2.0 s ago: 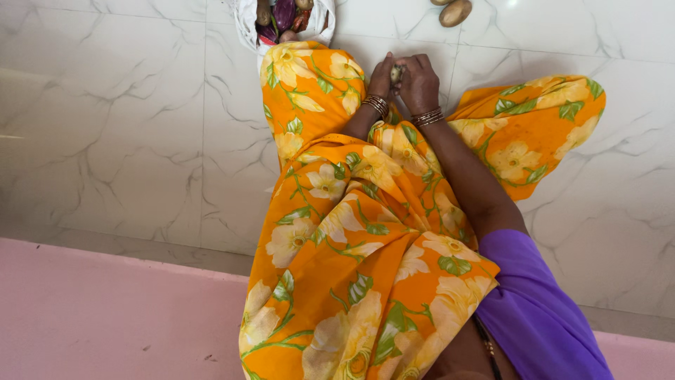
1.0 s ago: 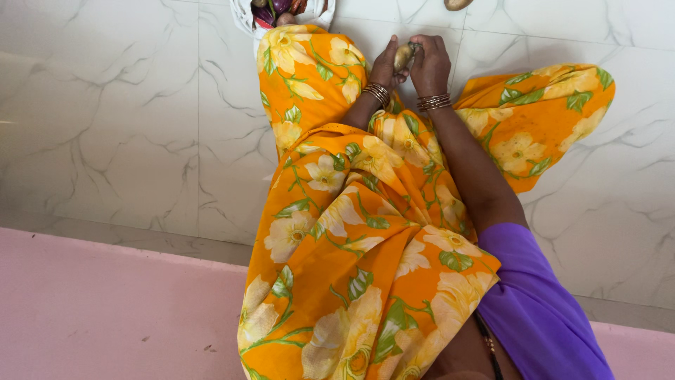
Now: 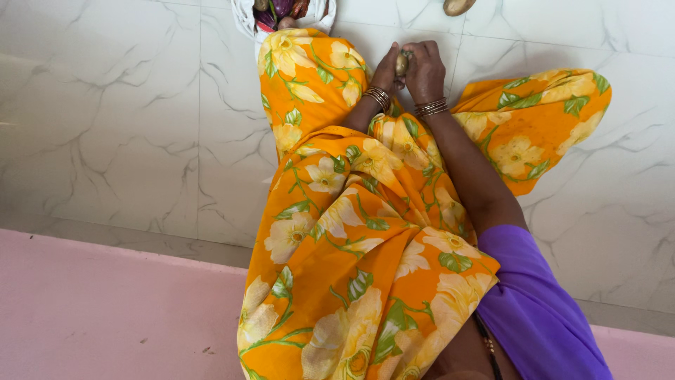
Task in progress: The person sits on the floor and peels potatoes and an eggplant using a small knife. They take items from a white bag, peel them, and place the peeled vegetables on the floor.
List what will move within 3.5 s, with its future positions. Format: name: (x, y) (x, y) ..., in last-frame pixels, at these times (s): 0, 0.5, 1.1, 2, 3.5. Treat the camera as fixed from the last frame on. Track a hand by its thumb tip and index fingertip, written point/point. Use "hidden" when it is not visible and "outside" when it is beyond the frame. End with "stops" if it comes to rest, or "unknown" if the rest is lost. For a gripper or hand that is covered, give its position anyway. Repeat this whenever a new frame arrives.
small green peeling tool: (407, 56) (403, 58) (404, 57) (406, 57) (421, 54)
right hand: (414, 55)/(406, 49) (408, 59)/(401, 51) (403, 63)/(399, 55) (412, 57)/(405, 51) (423, 53)/(419, 45)

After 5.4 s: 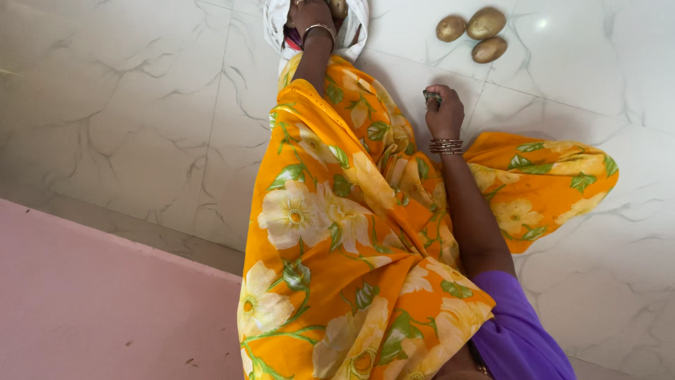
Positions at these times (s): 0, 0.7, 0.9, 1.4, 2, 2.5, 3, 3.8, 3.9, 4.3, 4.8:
purple eggplant with long stem: hidden (393, 68) (421, 94) (422, 98) (424, 102) (419, 96) (423, 102) (426, 100) (427, 99) (425, 89) (426, 99)
small green peeling tool: (432, 98) (441, 87) (449, 84) (434, 106) (438, 98) (435, 102) (432, 107) (443, 96) hidden hidden hidden
left hand: (318, 3)/(316, 4) (383, 49)/(396, 54) (414, 75)/(426, 82) (412, 82)/(422, 88) (415, 86)/(424, 84) (407, 83)/(418, 85) (418, 79)/(427, 94) (419, 76)/(429, 90) (422, 74)/(430, 87) (415, 68)/(425, 82) (421, 75)/(431, 88)
right hand: (431, 98)/(431, 90) (438, 87)/(440, 77) (445, 84)/(445, 75) (432, 107)/(431, 99) (439, 97)/(437, 90) (426, 114)/(420, 106) (434, 105)/(431, 97) (445, 96)/(443, 89) (444, 97)/(441, 90) (433, 107)/(428, 99) (443, 99)/(439, 92)

